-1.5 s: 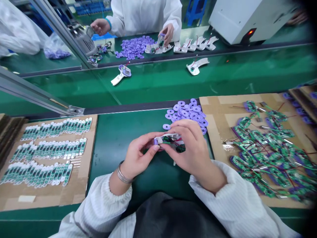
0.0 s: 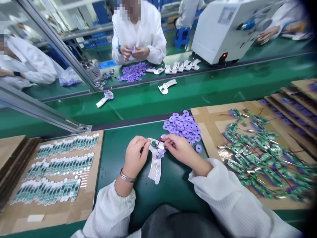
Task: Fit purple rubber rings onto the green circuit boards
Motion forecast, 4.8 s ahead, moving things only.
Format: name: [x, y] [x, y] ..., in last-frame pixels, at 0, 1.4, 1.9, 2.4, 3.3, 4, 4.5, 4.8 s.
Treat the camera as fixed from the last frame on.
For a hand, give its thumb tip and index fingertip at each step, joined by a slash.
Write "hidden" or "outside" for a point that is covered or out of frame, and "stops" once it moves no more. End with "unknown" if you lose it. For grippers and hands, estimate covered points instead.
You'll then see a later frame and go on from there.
white plastic housing with circuit board: [156, 157] [128, 79] [138, 76] [147, 72] hidden hidden hidden hidden
white plastic housing: [167, 86] [167, 86] [167, 86] [157, 96] [152, 163] stops
green circuit board with wires: hidden hidden hidden hidden [262, 115] [186, 129] [193, 129] [185, 132]
purple rubber ring: hidden hidden hidden hidden [167, 137] [164, 126] [166, 126] [167, 130]
left hand: [149, 143]/[153, 141] [120, 75]/[121, 77] [137, 81]/[133, 82] [143, 111]/[139, 106] [163, 139]/[166, 136] [166, 124]/[164, 122] [168, 127]/[169, 119] [172, 135]/[171, 123]
right hand: [167, 143]/[161, 140] [149, 165]/[143, 163] [148, 163]/[143, 161] [149, 172]/[146, 168] [283, 98]/[276, 100] [174, 130]/[172, 129] [177, 128]/[176, 128] [180, 131]/[176, 134]

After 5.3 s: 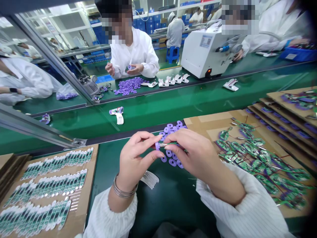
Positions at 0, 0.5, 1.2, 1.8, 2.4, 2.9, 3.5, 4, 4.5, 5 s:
white plastic housing: [147, 178] [147, 178] [147, 178] [159, 145] [158, 143] [161, 143] [158, 173] [154, 184] [159, 186] [159, 180]
green circuit board with wires: [171, 145] [167, 148] [212, 147] [169, 155] [168, 150] [167, 146] [155, 167] [157, 172] stops
purple rubber ring: [158, 146] [156, 146] [194, 131] [157, 157] [153, 154] [154, 151] [140, 161] hidden hidden hidden
left hand: [165, 153]/[163, 137] [163, 153]/[160, 137] [127, 182]/[122, 164] [161, 158]/[162, 135] [160, 160]/[164, 136] [158, 150]/[163, 135] [146, 159]/[149, 155] [149, 176]/[160, 170] [155, 176]/[157, 167] [145, 167]/[146, 165]
right hand: [166, 144]/[166, 146] [163, 147]/[162, 149] [196, 135]/[198, 132] [164, 157]/[162, 159] [162, 151]/[159, 159] [163, 147]/[161, 157] [173, 170]/[168, 163] [161, 163]/[154, 157] [158, 157]/[152, 151] [162, 136]/[157, 134]

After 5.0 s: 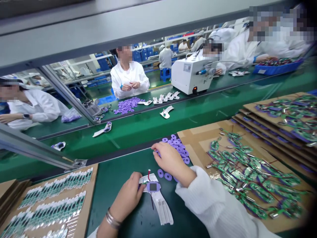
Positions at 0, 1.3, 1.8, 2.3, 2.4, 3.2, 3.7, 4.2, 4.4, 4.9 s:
white plastic housing: [157, 196] [113, 129] [129, 110] [134, 108] hidden hidden hidden hidden hidden hidden
white plastic housing: [166, 112] [126, 179] [127, 177] [127, 176] [128, 176] [147, 196] [146, 201] stops
green circuit board with wires: [153, 187] [107, 130] hidden hidden hidden hidden hidden hidden hidden hidden
green circuit board with wires: hidden hidden hidden hidden hidden hidden [218, 148] [208, 164] [190, 157] [177, 149]
left hand: [143, 183]/[144, 181] [103, 133]/[104, 133] [125, 108]/[126, 109] [132, 109]/[131, 109] [134, 115]/[133, 112] [141, 195]/[139, 184] [154, 176]/[155, 171] [166, 172]/[164, 173] [167, 178]/[164, 170] [164, 176]/[165, 173]
right hand: [157, 150]/[152, 149] [137, 197]/[133, 200] [133, 194]/[131, 190] unknown

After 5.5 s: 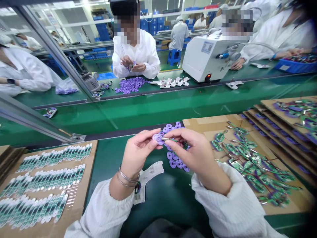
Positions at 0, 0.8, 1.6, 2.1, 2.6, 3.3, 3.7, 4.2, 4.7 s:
white plastic housing: [145, 178] [145, 178] [145, 178] [147, 157] [167, 151] [169, 154] [170, 153] [170, 153] [169, 166]
green circuit board with wires: [178, 141] [173, 144] [206, 142] [195, 187] [174, 161] hidden hidden hidden [172, 165]
purple rubber ring: [158, 139] [157, 140] [200, 123] [178, 203] [164, 164] [162, 161] [162, 163] [162, 160] [148, 154]
left hand: [160, 141]/[161, 131] [161, 142]/[161, 136] [133, 192]/[123, 172] [138, 165]/[134, 147] [169, 169]/[173, 144] [170, 166]/[173, 145] [169, 168]/[174, 146] [170, 164]/[174, 146] [157, 156]/[159, 149]
right hand: [166, 141]/[164, 139] [165, 143]/[161, 144] [200, 126]/[202, 121] [178, 193]/[179, 194] [173, 162]/[169, 164] [172, 163]/[168, 168] [174, 163]/[168, 168] [174, 162]/[170, 167] [171, 173]/[172, 148]

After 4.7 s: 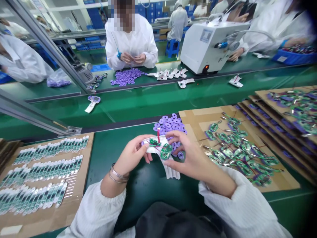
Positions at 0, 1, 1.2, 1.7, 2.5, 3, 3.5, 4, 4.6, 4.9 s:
white plastic housing: [162, 152] [151, 172] [152, 169] [153, 169] [153, 169] [156, 162] [149, 164] [153, 84] [146, 79] [147, 80]
white plastic housing: [186, 83] [186, 83] [186, 83] [186, 83] [186, 83] [186, 83] [186, 83] [186, 83] [186, 83] [115, 81]
green circuit board with wires: [166, 152] [152, 159] [151, 159] [151, 157] [154, 157] [155, 156] [150, 161] [155, 84] hidden hidden
left hand: [152, 144]/[155, 138] [150, 158]/[151, 155] [153, 161]/[151, 154] [151, 158]/[150, 151] [154, 162]/[154, 153] [155, 161]/[155, 151] [130, 135]/[130, 131] [133, 121]/[136, 123] [135, 121]/[139, 123] [127, 117]/[124, 116]
right hand: [165, 160]/[167, 136] [155, 154]/[155, 156] [155, 154]/[150, 154] [156, 156]/[155, 161] [156, 161]/[157, 166] [161, 159]/[157, 158] [164, 165]/[159, 155] [152, 91]/[156, 89] [144, 85]/[146, 82] [132, 96]/[132, 93]

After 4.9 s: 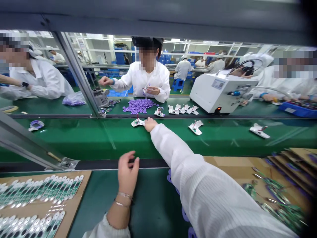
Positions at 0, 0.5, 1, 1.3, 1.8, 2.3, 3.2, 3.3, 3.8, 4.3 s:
white plastic housing: [139, 122] [149, 163] [112, 208] [107, 212] stops
white plastic housing: [196, 128] [196, 126] [167, 192] outside outside stops
green circuit board with wires: hidden hidden hidden hidden [264, 234] outside [220, 226] [220, 224] [206, 218] [203, 216]
purple rubber ring: hidden hidden hidden hidden hidden [185, 207] [194, 206] [195, 208] [194, 212] [193, 216]
left hand: [137, 158]/[134, 153] [141, 164]/[140, 157] [89, 221]/[102, 198] outside/[144, 227] outside/[177, 236] [185, 210]/[187, 209] [198, 213]/[196, 190] [200, 216]/[196, 195] [199, 220]/[195, 204] [202, 215]/[192, 202]
right hand: [143, 128]/[144, 124] [180, 136]/[182, 132] [187, 187]/[178, 190] outside [258, 232]/[260, 233] [277, 237]/[266, 221] [202, 216]/[199, 211] [204, 216]/[201, 211] [206, 222]/[198, 221] [206, 223]/[200, 229]

